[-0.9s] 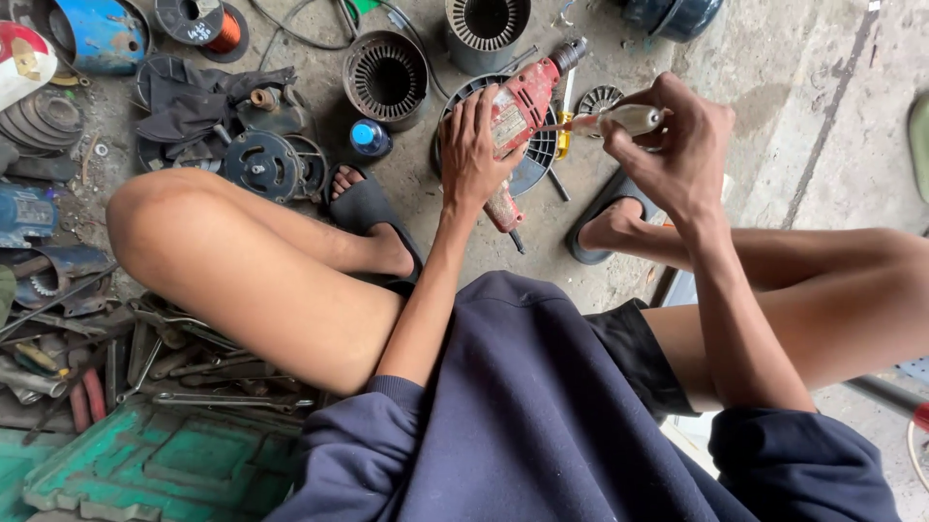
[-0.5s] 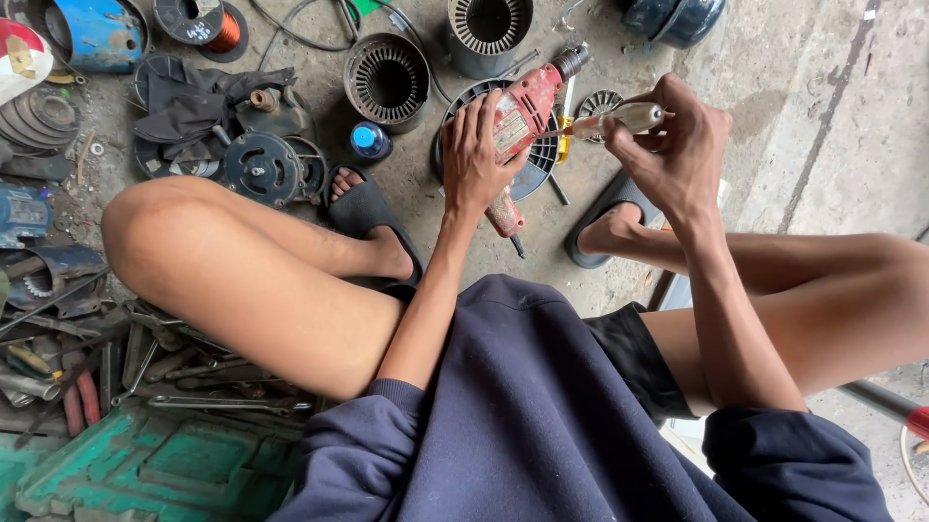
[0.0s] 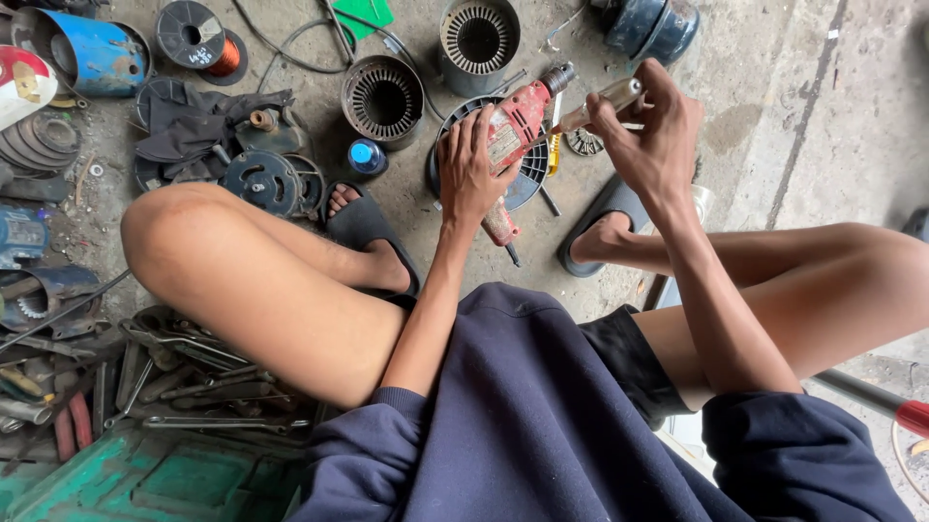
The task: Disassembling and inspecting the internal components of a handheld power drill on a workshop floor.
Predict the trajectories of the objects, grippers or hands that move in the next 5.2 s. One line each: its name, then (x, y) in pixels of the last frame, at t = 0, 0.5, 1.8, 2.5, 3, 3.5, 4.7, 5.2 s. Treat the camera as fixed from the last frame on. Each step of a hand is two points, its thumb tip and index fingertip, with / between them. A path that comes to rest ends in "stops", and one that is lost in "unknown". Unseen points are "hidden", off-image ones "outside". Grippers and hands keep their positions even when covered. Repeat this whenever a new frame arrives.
screwdriver with translucent cream handle: (588, 112) (559, 151) hidden hidden hidden hidden (590, 114) (615, 68)
red power drill: (509, 133) (491, 136) (514, 128) (505, 144) (504, 135) (511, 131) (517, 119) (510, 124)
left hand: (516, 160)/(487, 105) (526, 151)/(523, 140) (528, 150)/(523, 138) (522, 156)/(521, 143) (522, 152)/(522, 130) (529, 149)/(527, 137) (524, 145)/(529, 124) (527, 150)/(494, 87)
right hand: (590, 97)/(620, 105) (544, 163)/(557, 109) (555, 148)/(547, 122) (552, 154)/(553, 131) (553, 146)/(542, 125) (551, 139)/(557, 111) (599, 120)/(609, 78) (612, 75)/(660, 16)

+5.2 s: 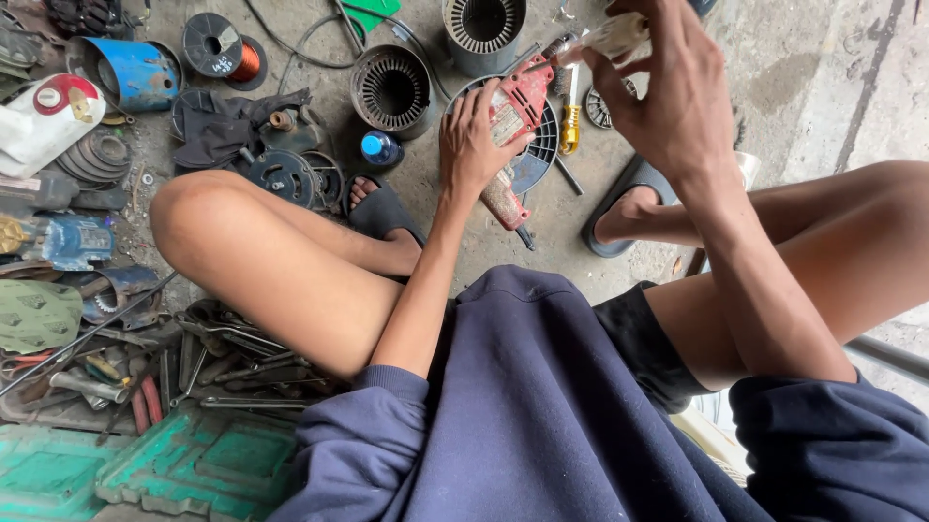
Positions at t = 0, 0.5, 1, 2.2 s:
screwdriver with translucent cream handle: (588, 45) (564, 51) (549, 58) hidden
left hand: (531, 138)/(492, 77) (531, 140)/(492, 79) (531, 137)/(493, 76) (549, 82)/(549, 32)
right hand: (589, 52)/outside (562, 55)/outside (574, 67)/(559, 38) (525, 37)/outside

